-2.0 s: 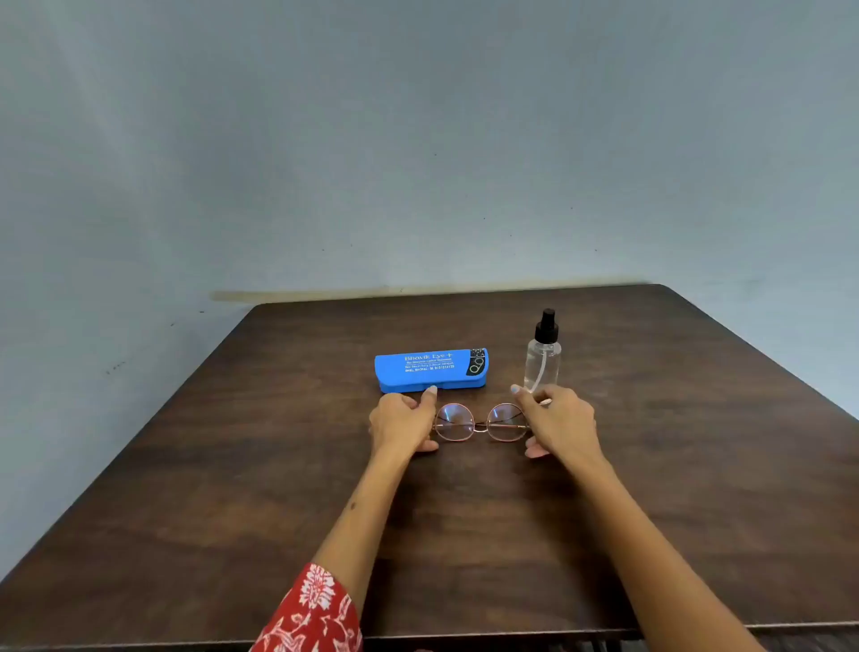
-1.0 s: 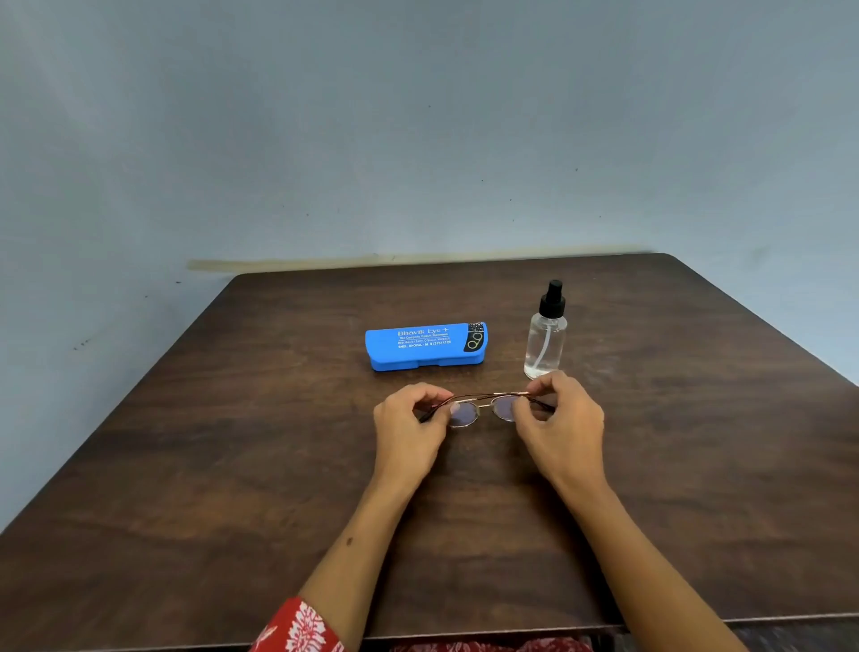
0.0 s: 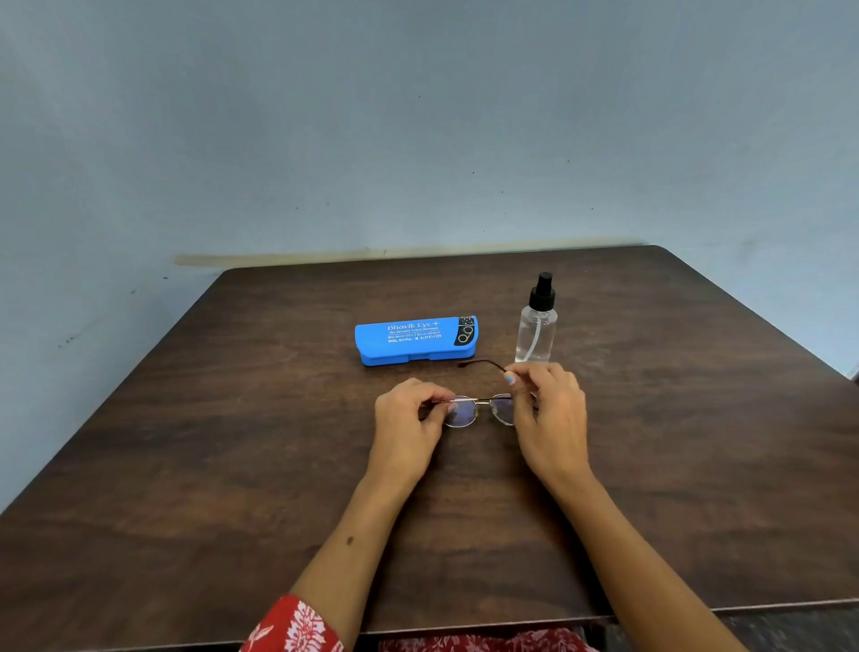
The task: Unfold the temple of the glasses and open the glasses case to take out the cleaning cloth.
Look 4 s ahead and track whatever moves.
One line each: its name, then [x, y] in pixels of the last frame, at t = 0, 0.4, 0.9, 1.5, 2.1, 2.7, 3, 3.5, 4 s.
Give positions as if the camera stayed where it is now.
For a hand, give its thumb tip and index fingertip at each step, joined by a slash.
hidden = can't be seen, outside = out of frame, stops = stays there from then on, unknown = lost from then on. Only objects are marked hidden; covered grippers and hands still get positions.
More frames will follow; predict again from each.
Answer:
blue glasses case: [417, 340] [417, 340] [417, 340] [417, 340] [417, 340] [417, 340] [402, 345] [376, 349] [377, 348]
left hand: [448, 405]/[456, 395] [454, 403]/[454, 398] [440, 384]/[438, 391] [447, 391]/[439, 392] [386, 367]/[345, 329] [386, 381]/[342, 320] [374, 379]/[332, 320] [349, 377]/[322, 331] [349, 377]/[321, 330]
right hand: [511, 373]/[504, 371] [553, 362]/[541, 360] [558, 362]/[545, 358] [567, 363]/[555, 357] [454, 370]/[459, 336] [392, 362]/[416, 299] [379, 370]/[401, 309] [365, 361]/[372, 328] [365, 357]/[365, 337]

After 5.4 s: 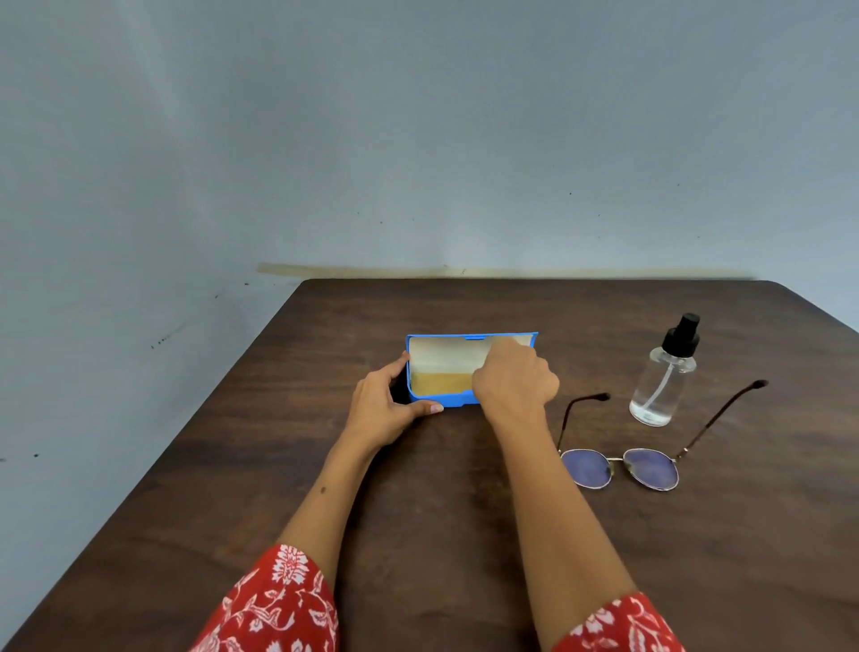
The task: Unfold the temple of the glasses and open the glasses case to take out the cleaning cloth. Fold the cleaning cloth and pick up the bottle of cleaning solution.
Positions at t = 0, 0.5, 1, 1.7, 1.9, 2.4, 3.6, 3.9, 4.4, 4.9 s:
blue glasses case: [467, 370] [469, 370] [470, 371] [467, 375] [472, 373] [487, 390] stops
yellow cleaning cloth: [444, 383] [444, 383] [451, 383] [468, 343] [472, 353] [534, 464] [553, 551] [557, 540] [550, 541] [542, 539]
left hand: [444, 410]/[411, 351] [442, 408]/[407, 350] [442, 408]/[407, 350] [438, 407]/[399, 344] [438, 409]/[395, 346] [538, 465]/[501, 395] [554, 503]/[587, 504] [540, 498]/[571, 499] [539, 520]/[545, 492] [539, 545]/[537, 498]
right hand: [495, 374]/[499, 356] [503, 378]/[505, 365] [503, 374]/[509, 362] [486, 298]/[481, 292] [504, 297]/[497, 289] [532, 399]/[513, 403] [562, 530]/[584, 492] [566, 512]/[589, 479] [554, 489]/[582, 463] [549, 562]/[534, 521]

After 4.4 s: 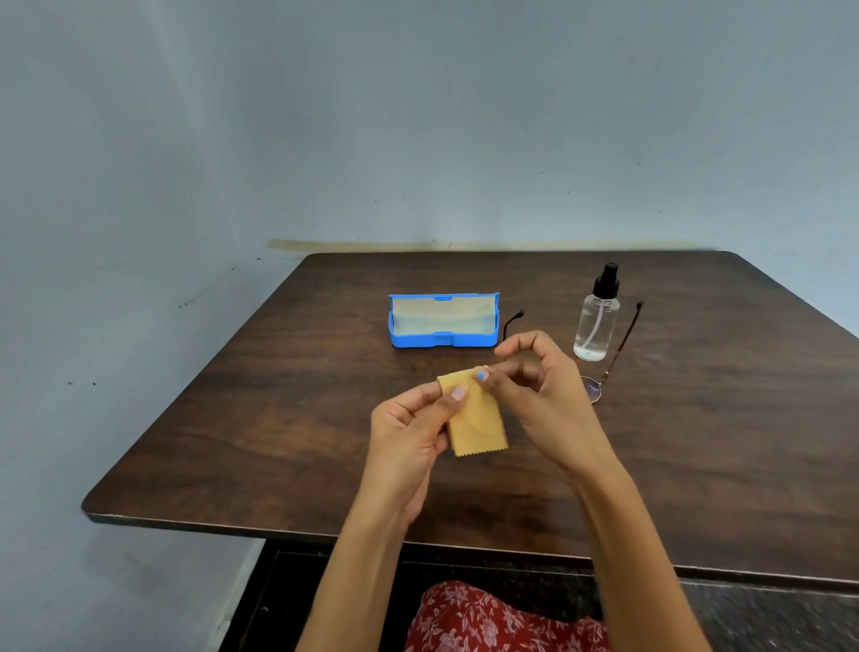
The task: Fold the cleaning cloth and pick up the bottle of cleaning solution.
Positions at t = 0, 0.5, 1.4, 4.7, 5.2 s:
yellow cleaning cloth: [474, 413] [472, 417] [470, 435] [471, 445] [471, 445]
left hand: [463, 393]/[471, 378] [465, 414]/[467, 385] [458, 417]/[451, 406] [760, 356]/[673, 335] [638, 380]/[642, 379]
right hand: [474, 371]/[494, 353] [471, 424]/[466, 403] [494, 431]/[473, 434] unknown

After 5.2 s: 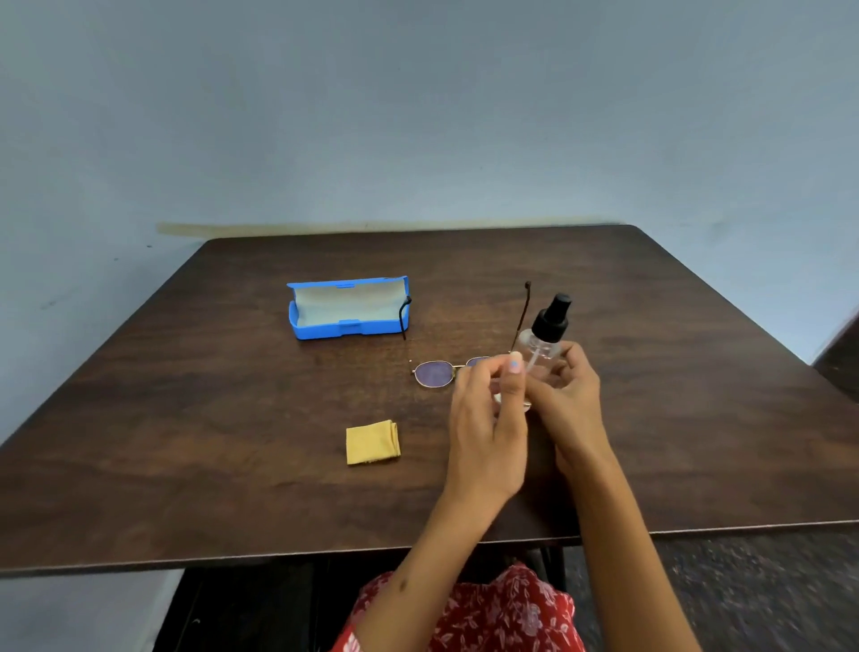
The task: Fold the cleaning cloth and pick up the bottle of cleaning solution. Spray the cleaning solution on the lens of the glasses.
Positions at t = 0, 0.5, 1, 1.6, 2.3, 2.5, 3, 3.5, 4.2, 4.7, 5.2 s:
metal-framed glasses: [458, 367] [458, 367] [448, 370] [454, 363] [418, 303] [410, 298] [401, 286] stops
clear spray bottle with black nozzle: hidden [472, 364] [474, 373] [483, 377] [441, 315] [424, 315] [420, 326] [414, 331] [413, 331] [420, 327] [449, 319]
left hand: [518, 363]/[531, 360] [423, 354]/[438, 363] [420, 387]/[419, 356] [415, 359]/[417, 350] [379, 314]/[374, 304] [373, 312]/[369, 303] [365, 300]/[361, 290] [367, 299]/[363, 286] [366, 298]/[360, 288] [361, 297]/[358, 286] [355, 295]/[350, 279]

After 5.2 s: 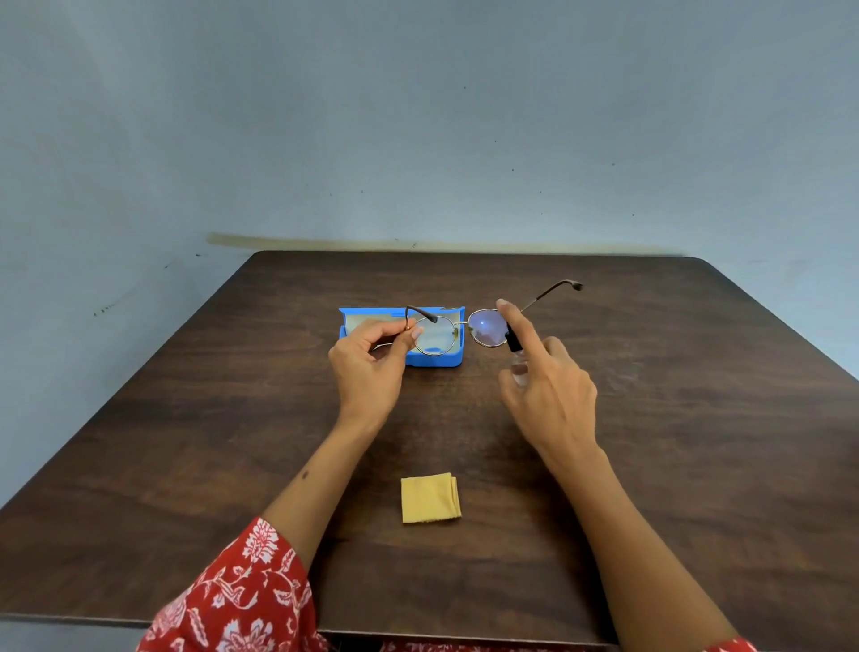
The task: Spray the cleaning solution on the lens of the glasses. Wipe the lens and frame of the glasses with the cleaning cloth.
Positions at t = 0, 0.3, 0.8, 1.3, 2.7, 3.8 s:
metal-framed glasses: [463, 324] [458, 322] [457, 325] [458, 329] [457, 333] [487, 354]
yellow cleaning cloth: [429, 497] [429, 497] [429, 497] [429, 497] [429, 497] [461, 366]
clear spray bottle with black nozzle: [521, 366] [524, 366] [564, 346] [568, 330] stops
left hand: [415, 330]/[412, 313] [410, 329]/[406, 312] [409, 331]/[404, 313] [412, 334]/[405, 314] [411, 337]/[407, 322] [444, 366]/[443, 357]
right hand: [514, 367]/[505, 295] [517, 368]/[513, 300] [539, 345]/[581, 304] [547, 322]/[582, 296] [415, 490]/[436, 449] [471, 377]/[462, 374]

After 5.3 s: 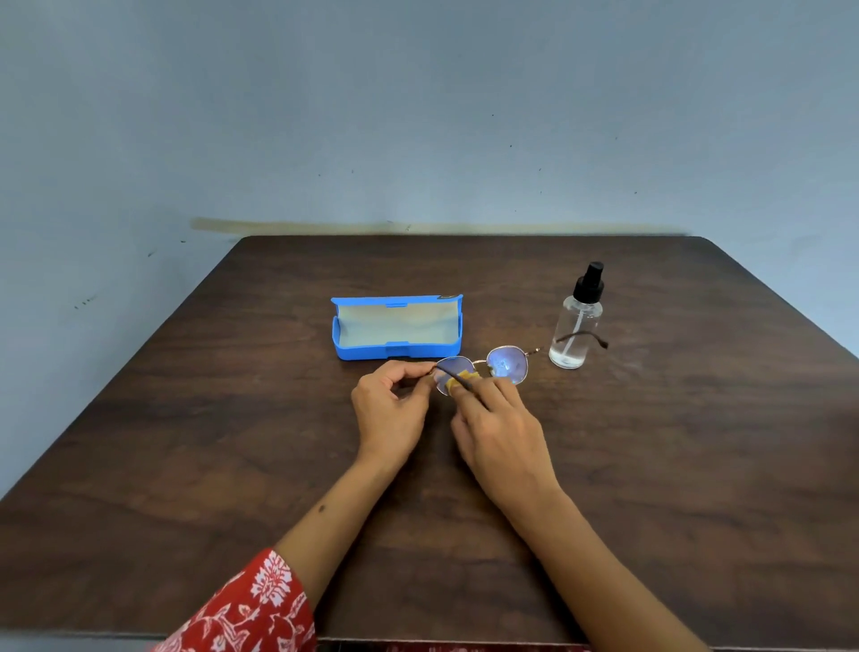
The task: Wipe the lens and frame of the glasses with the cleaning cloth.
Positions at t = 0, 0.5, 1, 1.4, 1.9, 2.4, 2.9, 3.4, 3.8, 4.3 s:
yellow cleaning cloth: [463, 380] [460, 381] [494, 393] [520, 386] [524, 383] [485, 365] [460, 372] [458, 374] stops
left hand: [433, 374]/[436, 368] [435, 373]/[436, 365] [433, 369]/[431, 364] [436, 369]/[434, 356] [439, 369]/[437, 355] [430, 368]/[431, 353] stops
right hand: [465, 405]/[456, 387] [462, 409]/[449, 379] [495, 401]/[488, 388] [514, 384]/[529, 347] [520, 383]/[528, 345] [493, 374]/[492, 354] [466, 392]/[455, 379] [458, 400]/[447, 380] [457, 402]/[447, 384] [454, 406]/[445, 388]

